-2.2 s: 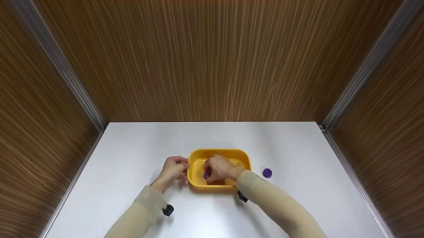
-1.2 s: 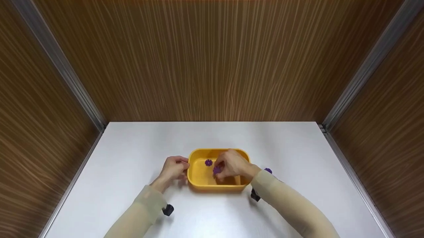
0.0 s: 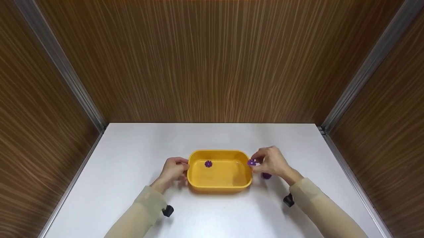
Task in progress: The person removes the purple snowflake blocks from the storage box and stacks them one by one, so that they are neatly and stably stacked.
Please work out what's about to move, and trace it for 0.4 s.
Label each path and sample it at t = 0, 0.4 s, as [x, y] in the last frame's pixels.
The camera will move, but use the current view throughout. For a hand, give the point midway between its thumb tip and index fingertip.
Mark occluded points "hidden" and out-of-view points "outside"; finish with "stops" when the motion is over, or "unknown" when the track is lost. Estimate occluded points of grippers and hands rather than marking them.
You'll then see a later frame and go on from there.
purple snowflake block: [252, 163] [263, 164]
right hand: [254, 162] [265, 164]

